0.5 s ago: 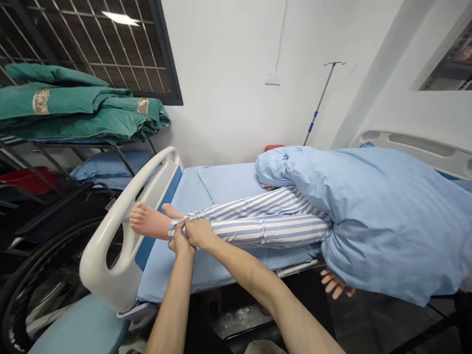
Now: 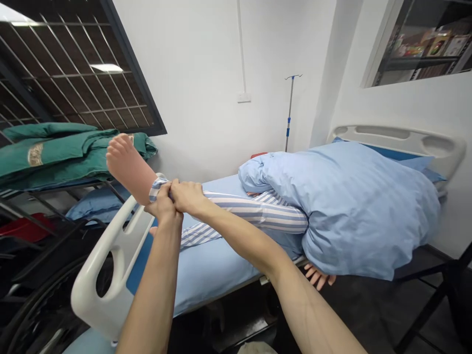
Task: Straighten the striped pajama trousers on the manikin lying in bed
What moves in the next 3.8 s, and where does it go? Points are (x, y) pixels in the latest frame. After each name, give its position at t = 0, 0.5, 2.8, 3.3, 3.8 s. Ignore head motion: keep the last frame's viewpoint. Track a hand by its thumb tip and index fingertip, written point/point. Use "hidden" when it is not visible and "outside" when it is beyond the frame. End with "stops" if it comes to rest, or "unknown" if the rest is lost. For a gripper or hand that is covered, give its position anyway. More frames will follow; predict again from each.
manikin leg in striped pajama trousers: (236, 209) (245, 190) (234, 255) stops
left hand: (171, 183)/(154, 198) (195, 138)/(179, 149) unknown
right hand: (173, 195)/(175, 189) (196, 164)/(196, 150) (164, 297)/(163, 275) (240, 263)/(235, 248) (246, 251)/(246, 238)

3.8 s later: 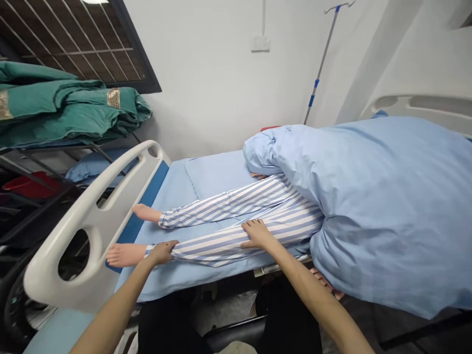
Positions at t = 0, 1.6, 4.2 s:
manikin leg in striped pajama trousers: (229, 204) (229, 204) (225, 187)
left hand: (166, 257)/(178, 246) (185, 226)/(188, 216) (164, 191)/(166, 181)
right hand: (241, 247)/(242, 230) (232, 220)/(233, 217) (242, 197)/(243, 192)

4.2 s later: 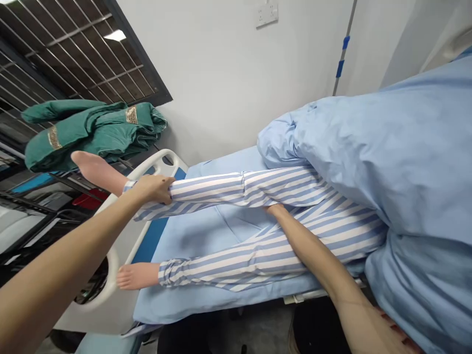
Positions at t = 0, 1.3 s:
manikin leg in striped pajama trousers: (240, 189) (256, 163)
left hand: (169, 202)/(172, 190) (229, 211)/(221, 203)

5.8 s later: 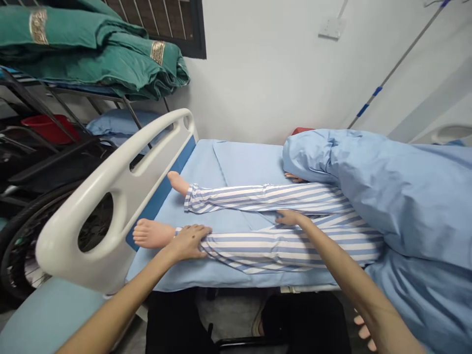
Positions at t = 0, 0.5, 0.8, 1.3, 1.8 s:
left hand: (205, 249)/(213, 232) (197, 242)/(207, 233) (198, 241)/(207, 232) (197, 242)/(205, 234) (197, 246)/(207, 234)

